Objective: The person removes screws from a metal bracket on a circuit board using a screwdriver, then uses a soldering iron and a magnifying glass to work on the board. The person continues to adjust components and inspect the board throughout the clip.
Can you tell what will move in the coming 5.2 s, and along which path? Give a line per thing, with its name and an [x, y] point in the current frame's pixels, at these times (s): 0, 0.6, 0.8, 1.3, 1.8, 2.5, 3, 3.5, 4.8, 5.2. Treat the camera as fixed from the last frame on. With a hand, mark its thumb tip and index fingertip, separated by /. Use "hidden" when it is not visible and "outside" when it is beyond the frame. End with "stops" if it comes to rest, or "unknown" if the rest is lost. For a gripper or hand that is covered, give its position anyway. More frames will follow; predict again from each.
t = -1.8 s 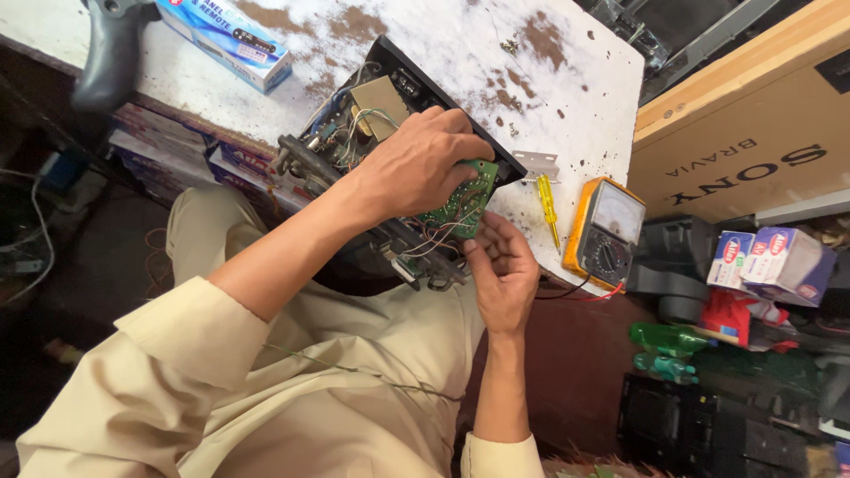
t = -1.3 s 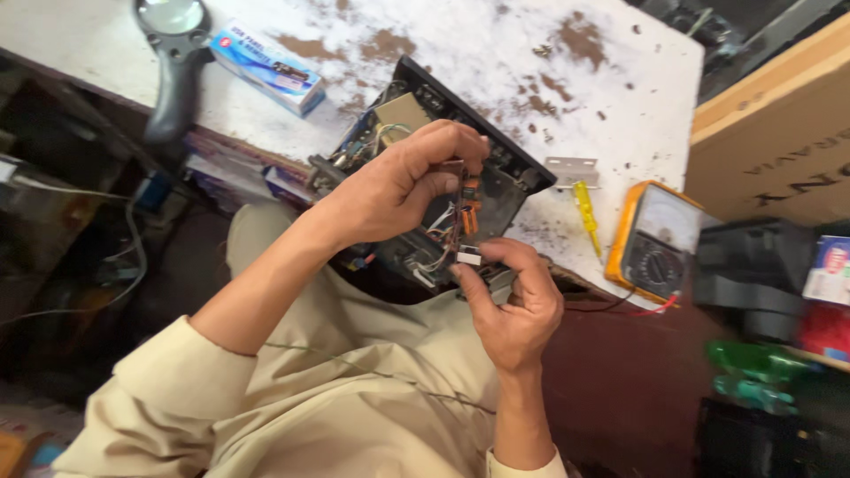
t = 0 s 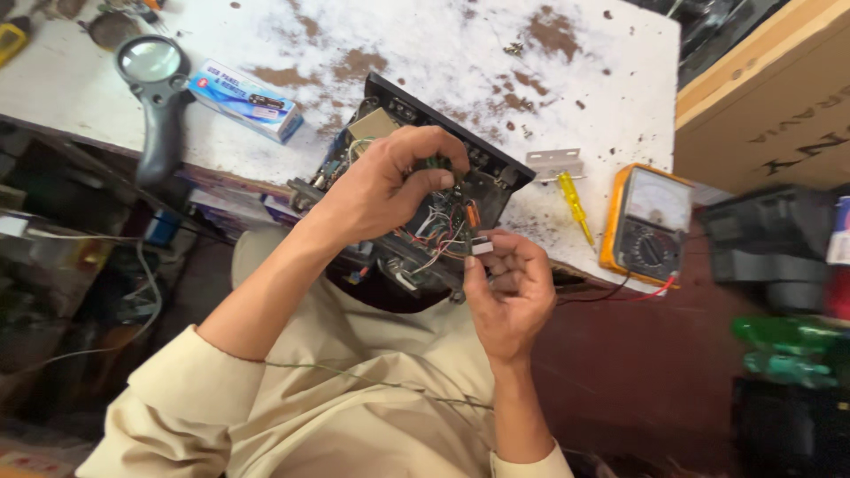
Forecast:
green circuit board: [454, 202] [469, 211] [469, 212] [471, 212] [470, 214] [470, 214] [470, 214] [469, 216] [455, 217] [421, 207]
left hand: [443, 181]/[456, 163] [489, 180]/[506, 167] [488, 182]/[505, 171] [489, 181]/[508, 173] [489, 185]/[509, 174] [490, 186]/[510, 176] [491, 184]/[510, 175] [490, 185]/[509, 178] [449, 191]/[468, 183] [372, 214]/[385, 206]
right hand: [470, 261]/[495, 240] [491, 249]/[497, 235] [491, 250]/[494, 236] [489, 252]/[494, 235] [487, 252]/[491, 234] [488, 252]/[493, 237] [487, 252]/[492, 237] [486, 253]/[491, 238] [472, 266]/[500, 240] [420, 283]/[451, 266]

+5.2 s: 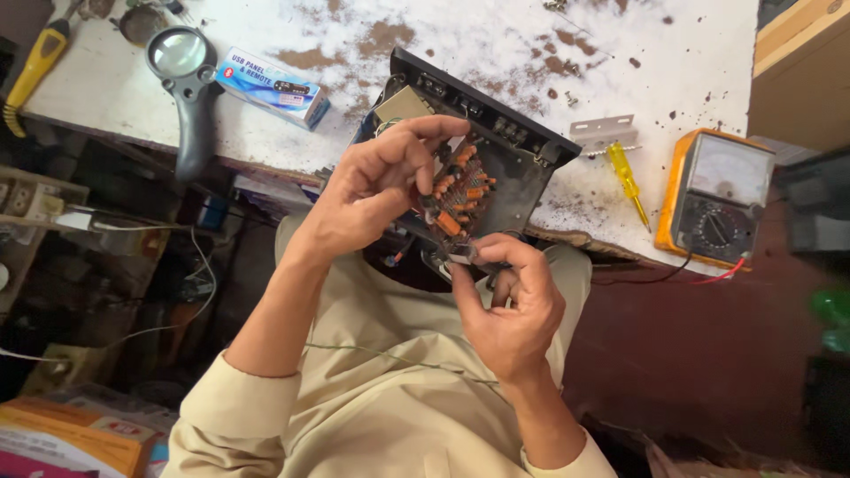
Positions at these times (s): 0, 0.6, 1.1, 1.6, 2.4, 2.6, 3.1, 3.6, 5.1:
green circuit board: [456, 190] [487, 198] [511, 193] [510, 179] [490, 181] [490, 181] [490, 181] [490, 181] [495, 176]
yellow soldering iron: [40, 60] [40, 60] [40, 60] [40, 60] [40, 60] [40, 60] [32, 43] [274, 287] [585, 333]
left hand: [403, 200]/[417, 192] [471, 168]/[487, 156] [529, 173]/[543, 144] [496, 249]/[482, 230] [111, 129]/[63, 109] [100, 84]/[45, 62] [30, 77]/[2, 61] [293, 364]/[265, 361] [510, 232]/[499, 233]
right hand: [456, 269]/[488, 252] [508, 248]/[532, 221] [528, 235]/[533, 219] [523, 236]/[524, 218] [661, 247]/[671, 238] [649, 251]/[646, 250] [593, 243]/[591, 239] [275, 354]/[257, 324] [589, 335]/[590, 327]

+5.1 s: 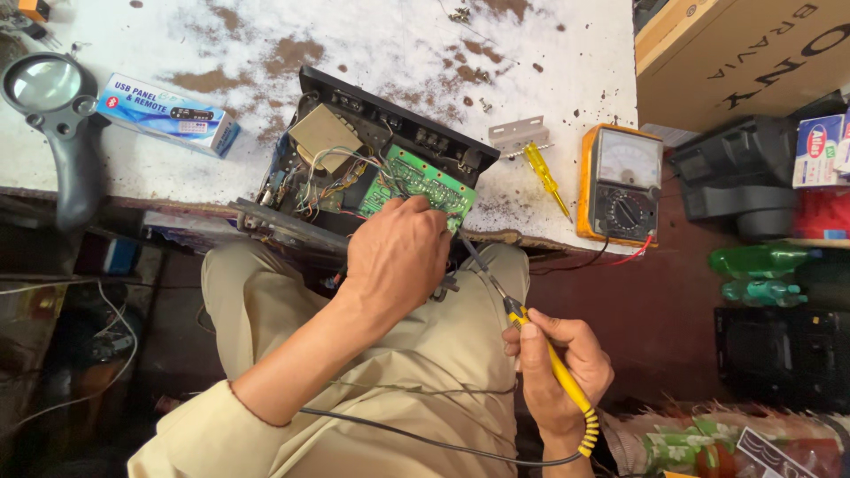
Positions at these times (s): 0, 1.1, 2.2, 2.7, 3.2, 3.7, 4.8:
green circuit board: [422, 186] [417, 194] [419, 199] [419, 199] [422, 198] [426, 200] [412, 205]
yellow soldering iron: [526, 325] [525, 311] [529, 322] [523, 315] [603, 321] [591, 331] [559, 309]
left hand: [444, 238]/[434, 240] [436, 241]/[426, 239] [420, 247]/[407, 249] [421, 246]/[404, 246] [411, 239]/[404, 234] [414, 233]/[405, 226] [383, 288]/[359, 263]
right hand: [530, 327]/[530, 318] [537, 307]/[531, 313] [545, 312]/[535, 322] [532, 311]/[529, 317] [620, 319]/[614, 327] [614, 331]/[605, 337] [579, 322]/[579, 306]

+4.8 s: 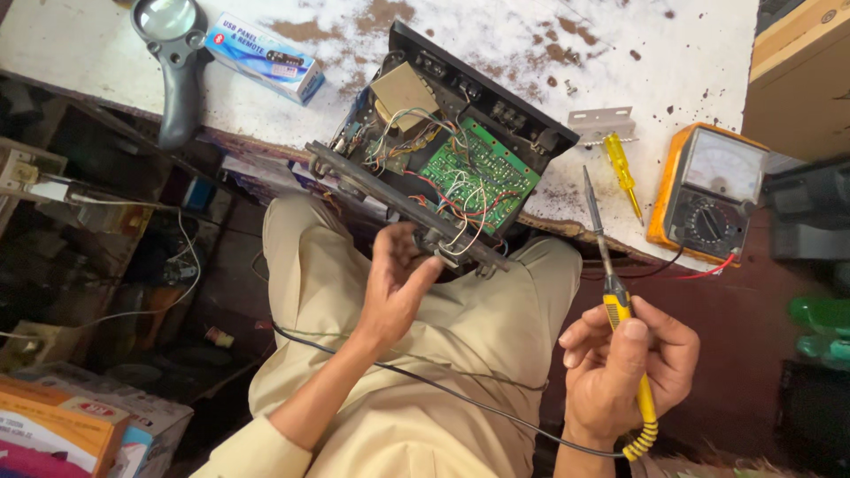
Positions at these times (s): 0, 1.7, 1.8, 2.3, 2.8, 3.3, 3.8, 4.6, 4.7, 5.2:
green circuit board: [478, 177] [478, 177] [478, 177] [490, 177] [495, 182] [495, 183] [498, 162] [490, 168] stops
yellow soldering iron: [618, 308] [608, 294] [610, 297] [585, 263] [573, 242] [584, 198] [598, 172] [593, 201] [616, 213] hidden
small narrow panel module with wires: [436, 250] hidden hidden outside stops
right hand: [637, 327]/[639, 311] [625, 296]/[608, 295] [632, 301]/[612, 300] [556, 273]/[559, 259] [506, 239]/[547, 232] [510, 207]/[565, 192] [528, 182]/[575, 174] [543, 199]/[565, 196] [589, 231]/[597, 207] [796, 419]/[710, 427]

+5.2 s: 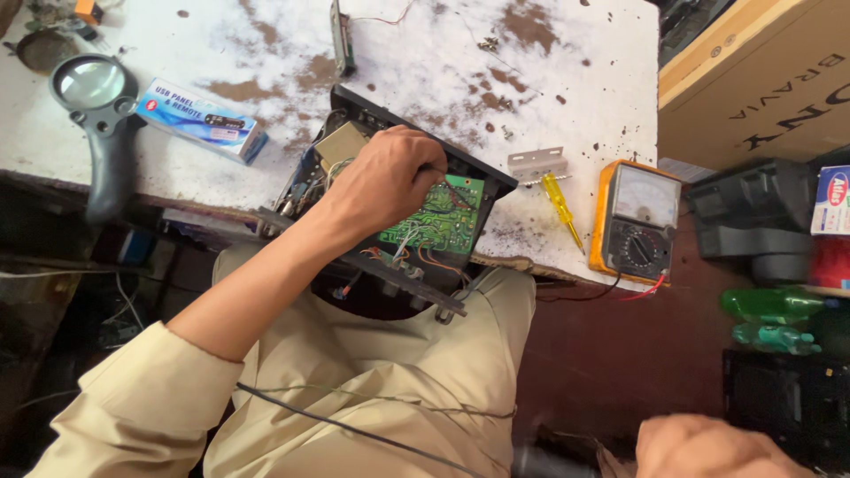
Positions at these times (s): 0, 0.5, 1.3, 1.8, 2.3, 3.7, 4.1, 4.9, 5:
yellow soldering iron: hidden hidden [636, 343] [654, 349] [646, 340] [558, 355] [550, 348] [540, 343] [540, 342]
black magnifying glass: [105, 129] [105, 129] [105, 129] [113, 125] [258, 290] [459, 311] stops
left hand: [438, 175]/[435, 171] [442, 186]/[437, 170] [145, 269]/[121, 275] [157, 172]/[92, 159] [301, 344]/[287, 309] [456, 352]/[439, 327] stops
right hand: [729, 427]/[660, 443] outside [666, 350]/[649, 346] [681, 357]/[665, 356] [673, 348]/[657, 341] [570, 355]/[573, 350] [560, 348]/[564, 343] [547, 346]/[555, 334] [549, 343]/[557, 334]

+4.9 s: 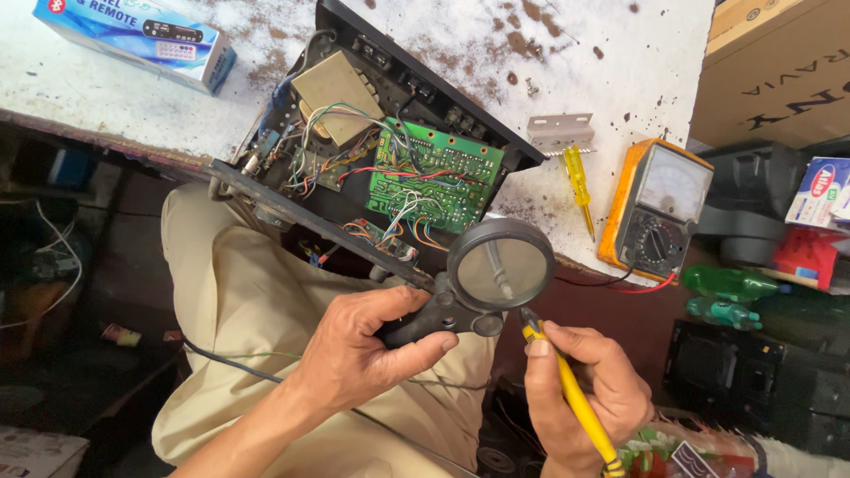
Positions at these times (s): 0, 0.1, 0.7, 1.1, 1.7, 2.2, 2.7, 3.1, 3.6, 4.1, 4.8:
yellow soldering iron: [537, 337] [537, 336] [540, 339] [540, 341] [540, 342] [543, 349] [528, 343] [524, 340] stops
left hand: [447, 344]/[431, 312] [447, 344]/[431, 312] [447, 345]/[430, 310] [445, 345]/[429, 311] [446, 345]/[427, 310] [442, 345]/[427, 314] [439, 345]/[421, 318] [434, 344]/[413, 319] [436, 342]/[419, 316] stops
right hand: [544, 341]/[555, 330] [547, 339]/[557, 329] [549, 341]/[559, 336] [552, 344]/[560, 339] [552, 347]/[561, 343] [555, 353]/[563, 348] [538, 347]/[546, 340] [534, 342]/[542, 338] [534, 341]/[540, 337] [527, 344]/[536, 332] [524, 345]/[535, 331]

